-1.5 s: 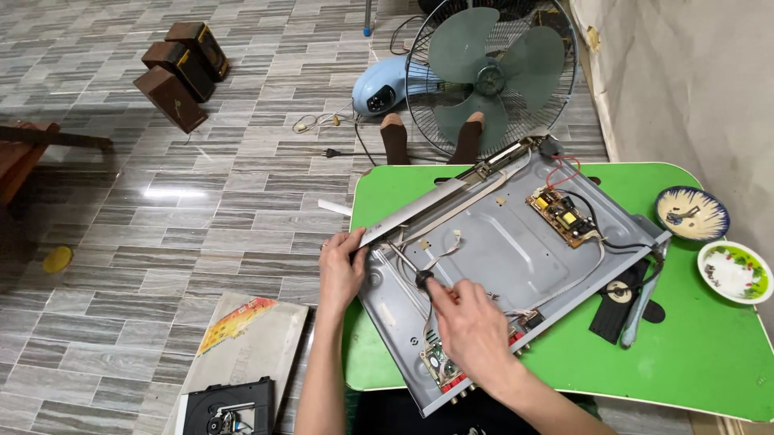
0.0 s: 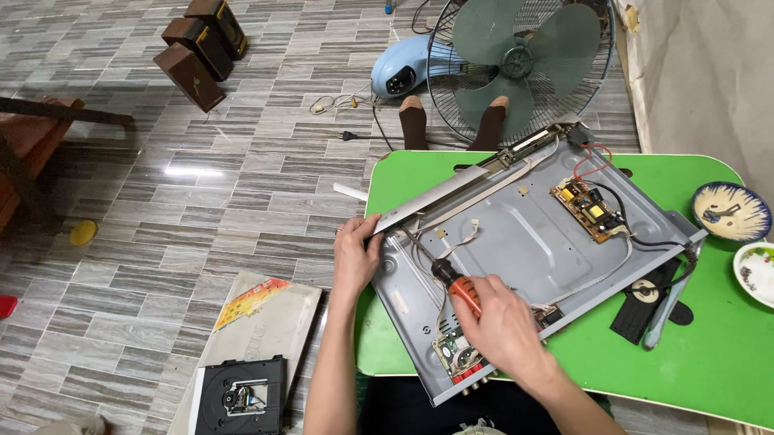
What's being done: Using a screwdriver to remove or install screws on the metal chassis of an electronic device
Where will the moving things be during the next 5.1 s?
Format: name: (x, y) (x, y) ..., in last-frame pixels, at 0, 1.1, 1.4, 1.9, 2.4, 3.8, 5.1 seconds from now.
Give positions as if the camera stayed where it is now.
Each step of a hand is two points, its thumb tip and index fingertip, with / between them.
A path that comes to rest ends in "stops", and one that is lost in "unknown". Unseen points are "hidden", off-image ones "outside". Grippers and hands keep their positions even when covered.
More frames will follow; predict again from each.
right hand: (458, 297)/(463, 286) (438, 314)/(440, 274) (446, 315)/(460, 296) (457, 307)/(471, 300) (456, 310)/(461, 313) (468, 295)/(470, 267) (451, 315)/(466, 282)

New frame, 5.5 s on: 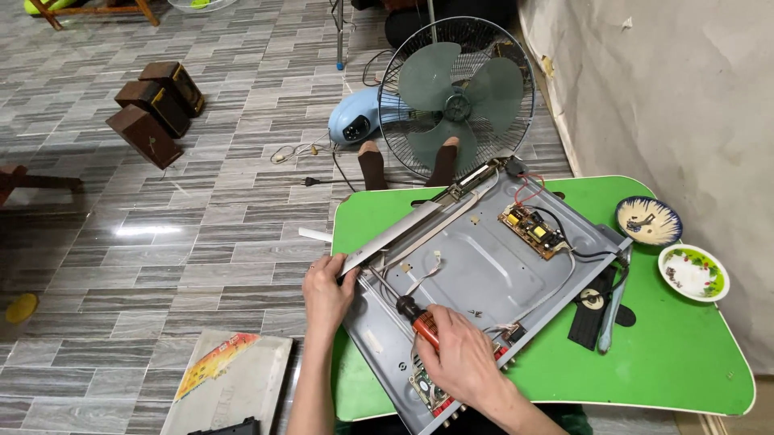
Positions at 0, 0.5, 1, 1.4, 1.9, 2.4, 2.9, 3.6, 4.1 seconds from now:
orange-handled screwdriver: (408, 307) (407, 307) (407, 306) (406, 306) (409, 304) (481, 301) (566, 288) (546, 288) (500, 261)
left hand: (356, 269)/(347, 262) (355, 269)/(347, 267) (354, 270)/(345, 263) (355, 270)/(345, 263) (356, 270)/(346, 263) (359, 272)/(356, 250) (371, 269)/(368, 270) stops
right hand: (424, 337)/(428, 314) (424, 339)/(427, 306) (425, 340)/(430, 304) (427, 341)/(422, 312) (429, 339)/(430, 302) (499, 343)/(509, 305) (574, 329)/(592, 296) (561, 331)/(574, 297) (515, 297)/(523, 263)

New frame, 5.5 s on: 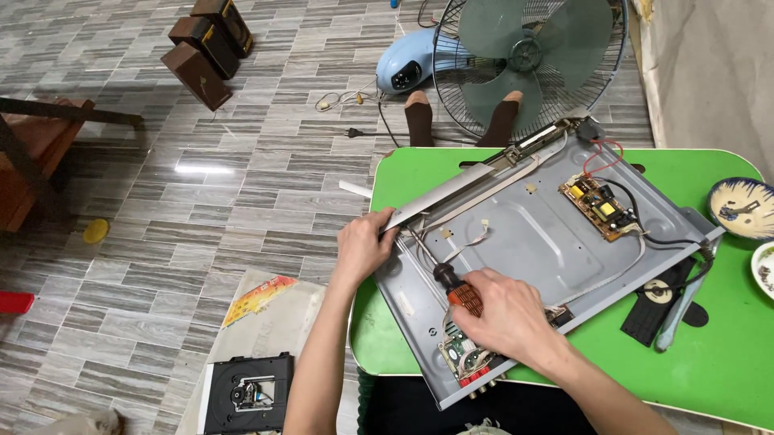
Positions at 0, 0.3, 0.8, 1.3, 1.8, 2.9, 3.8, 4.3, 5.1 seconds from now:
orange-handled screwdriver: (445, 274) (443, 274) (446, 270) (447, 267) (447, 267) (442, 275) (511, 279) stops
left hand: (394, 230)/(392, 212) (394, 229)/(394, 211) (392, 231)/(393, 212) (393, 230)/(393, 212) (393, 231)/(393, 212) (409, 231)/(411, 232) (407, 228)/(402, 233) (405, 233)/(396, 238) (407, 231)/(401, 235)
right hand: (462, 307)/(465, 280) (459, 304)/(467, 296) (450, 297)/(463, 282) (450, 295)/(466, 277) (456, 298)/(465, 275) (452, 307)/(463, 283) (519, 316)/(527, 291) stops

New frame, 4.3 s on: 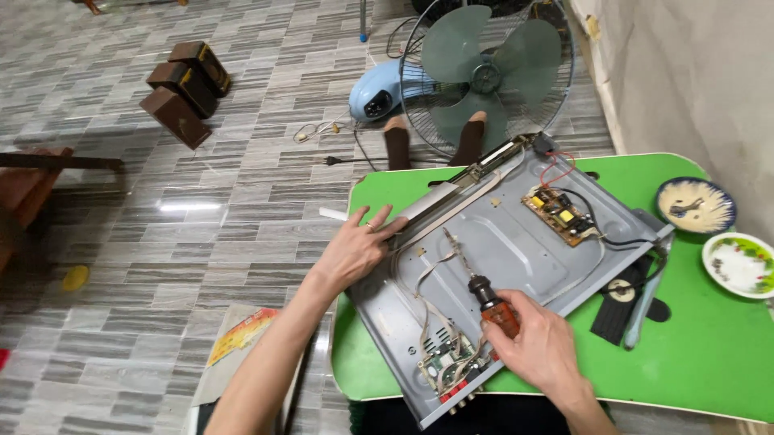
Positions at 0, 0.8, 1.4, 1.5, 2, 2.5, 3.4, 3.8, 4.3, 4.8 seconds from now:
left hand: (380, 255)/(371, 261) (381, 253)/(376, 257) (384, 249)/(378, 255) (384, 248)/(378, 255) (382, 250)/(380, 258) (389, 257)/(388, 253) (389, 249)/(388, 247) (381, 249)/(379, 256) (395, 244)/(388, 247) (392, 249)/(383, 255)

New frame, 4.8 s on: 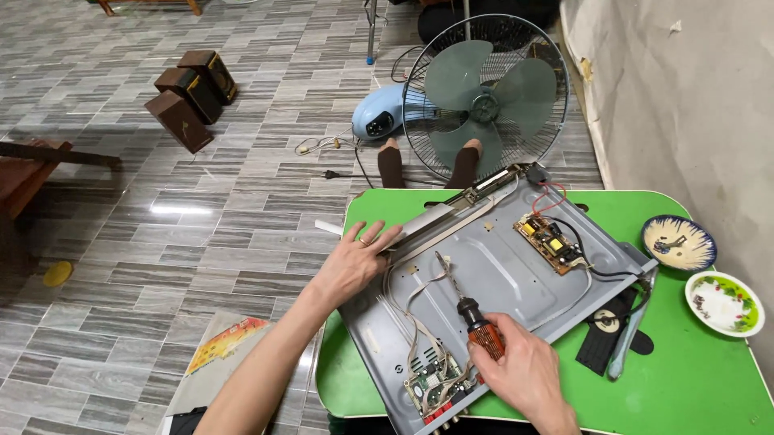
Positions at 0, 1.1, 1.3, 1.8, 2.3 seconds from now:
orange-handled screwdriver: (469, 309) (469, 308) (476, 304) (528, 303) (520, 276)
left hand: (384, 266)/(375, 272) (383, 266)/(382, 262) (383, 265)/(385, 254) (438, 281)/(435, 279) (475, 313)/(475, 311)
right hand: (479, 346)/(483, 323) (476, 343)/(484, 319) (480, 338)/(490, 316) (533, 344)/(530, 322) (517, 306)/(534, 293)

